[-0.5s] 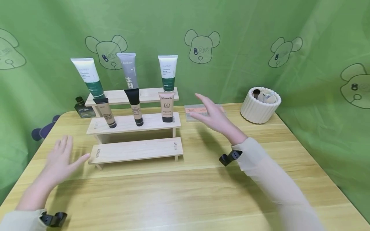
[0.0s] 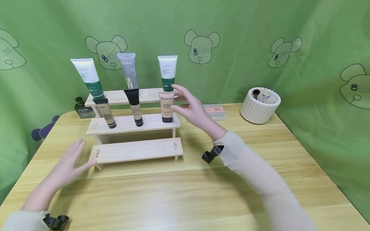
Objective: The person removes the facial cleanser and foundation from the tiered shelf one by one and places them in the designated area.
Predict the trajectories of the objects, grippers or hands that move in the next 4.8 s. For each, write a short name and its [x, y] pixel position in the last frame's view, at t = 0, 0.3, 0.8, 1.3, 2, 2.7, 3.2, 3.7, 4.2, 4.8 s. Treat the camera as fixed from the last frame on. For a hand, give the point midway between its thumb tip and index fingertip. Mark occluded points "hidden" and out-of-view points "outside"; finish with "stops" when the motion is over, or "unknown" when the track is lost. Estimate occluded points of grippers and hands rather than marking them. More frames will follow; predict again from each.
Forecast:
pink BB cream tube: [166, 107] [167, 107] [167, 107] [175, 109] [198, 127] [195, 137] stops
left hand: [100, 148] [102, 151] [105, 153] stops
right hand: [181, 96] [180, 95] [180, 97] [189, 97] [211, 113] [206, 127] stops

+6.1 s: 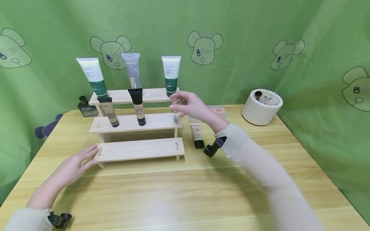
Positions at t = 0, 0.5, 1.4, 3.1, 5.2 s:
black and beige foundation tube: [138, 107] [138, 107] [139, 108] [215, 125] [217, 136]
right hand: [179, 103] [154, 108] [150, 109] [224, 127] [226, 134]

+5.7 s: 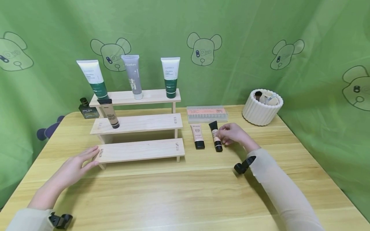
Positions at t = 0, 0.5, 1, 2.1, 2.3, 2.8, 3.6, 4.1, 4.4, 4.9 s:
tan foundation tube with black cap: [109, 114] [109, 114] [109, 114] [109, 113] [110, 113] [115, 113] [166, 106] [216, 108] [231, 117] [237, 128]
right hand: [226, 132] [210, 111] [168, 112] [122, 111] [121, 112] [126, 113] [176, 106] [225, 108] [240, 116] [246, 125]

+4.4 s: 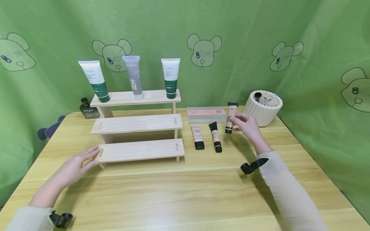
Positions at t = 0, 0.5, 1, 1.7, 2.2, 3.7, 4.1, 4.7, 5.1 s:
tan foundation tube with black cap: [231, 118] [236, 129] [234, 133] stops
right hand: [240, 117] [245, 126] [243, 130] [243, 130] [244, 129] [192, 66] [186, 62] [186, 63] [191, 64]

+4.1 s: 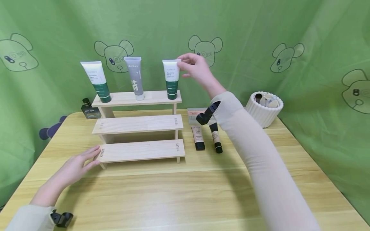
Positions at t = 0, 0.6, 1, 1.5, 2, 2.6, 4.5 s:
white and green cleanser tube: [172, 80] [172, 79] [176, 80] [190, 105] [198, 147] [204, 174] [206, 175]
right hand: [187, 63] [187, 64] [192, 65] [207, 89] [211, 128] [215, 154] [216, 157]

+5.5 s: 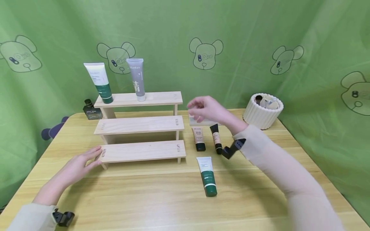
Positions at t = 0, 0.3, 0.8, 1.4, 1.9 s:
right hand: [197, 110] [180, 90] [156, 67] [151, 63] unknown

